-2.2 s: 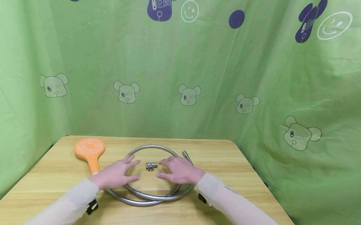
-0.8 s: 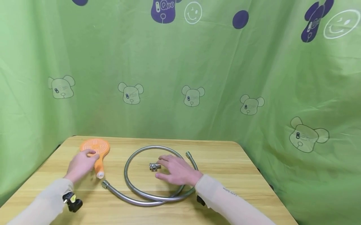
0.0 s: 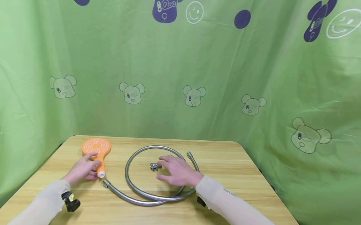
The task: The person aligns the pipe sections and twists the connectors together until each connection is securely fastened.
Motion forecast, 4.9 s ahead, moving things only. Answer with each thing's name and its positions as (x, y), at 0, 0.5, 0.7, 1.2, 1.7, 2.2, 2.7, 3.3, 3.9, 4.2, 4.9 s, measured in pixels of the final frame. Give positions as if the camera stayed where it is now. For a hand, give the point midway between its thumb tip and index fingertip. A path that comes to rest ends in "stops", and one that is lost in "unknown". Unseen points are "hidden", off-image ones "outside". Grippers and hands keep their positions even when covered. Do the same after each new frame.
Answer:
right hand: (166, 168) (163, 170) (159, 170) (149, 172) (137, 177) (127, 188) (122, 193) (127, 193) stops

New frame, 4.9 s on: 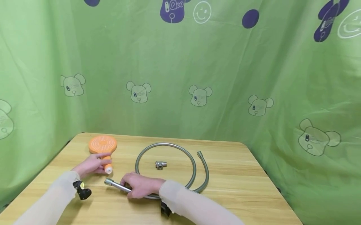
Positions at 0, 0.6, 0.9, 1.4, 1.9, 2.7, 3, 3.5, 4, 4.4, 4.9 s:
orange shower head: (104, 149) (102, 149) (101, 149) (96, 145) (93, 144) (89, 140) (89, 139) (88, 137) (86, 135) (82, 134) (82, 133)
left hand: (120, 157) (120, 157) (120, 156) (117, 153) (116, 152) (115, 148) (115, 147) stops
right hand: (135, 191) (132, 186) (130, 184) (128, 179) (125, 173) (124, 170) (123, 169) (124, 168) (124, 168) (124, 168) (126, 166)

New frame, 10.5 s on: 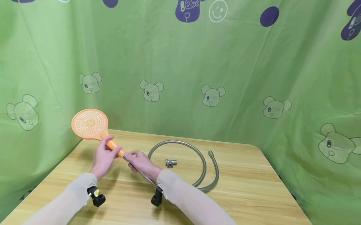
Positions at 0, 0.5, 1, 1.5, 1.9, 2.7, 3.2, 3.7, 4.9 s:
orange shower head: (95, 129) (95, 129) (95, 130) (95, 130) (95, 130) (94, 131) (94, 130) (96, 132) (102, 137)
right hand: (135, 156) (136, 156) (136, 157) (135, 157) (136, 158) (135, 158) (136, 158) (135, 160) (147, 157)

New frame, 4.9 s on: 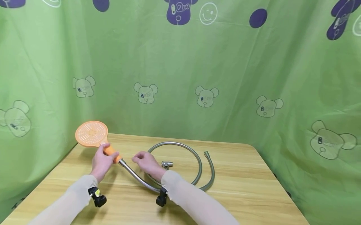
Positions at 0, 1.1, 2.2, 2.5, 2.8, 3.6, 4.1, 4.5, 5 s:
orange shower head: (96, 139) (99, 144) (104, 147) stops
left hand: (124, 148) (125, 151) (127, 155) (127, 155) (127, 155) (127, 156) (132, 153) (139, 153) (143, 154)
right hand: (142, 159) (152, 160) (154, 160) (154, 160) (154, 160) (154, 161) (157, 160) (161, 160) (169, 159)

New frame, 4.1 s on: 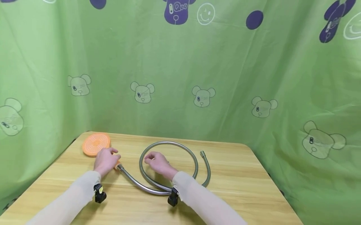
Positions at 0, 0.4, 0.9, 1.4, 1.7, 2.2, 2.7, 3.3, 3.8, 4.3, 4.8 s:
left hand: (129, 153) (135, 152) (140, 154) (148, 153) (152, 153) (157, 154) (159, 155) stops
right hand: (154, 159) (158, 160) (166, 159) (175, 156) (180, 156) (191, 156) (201, 158) (210, 160) (215, 161) stops

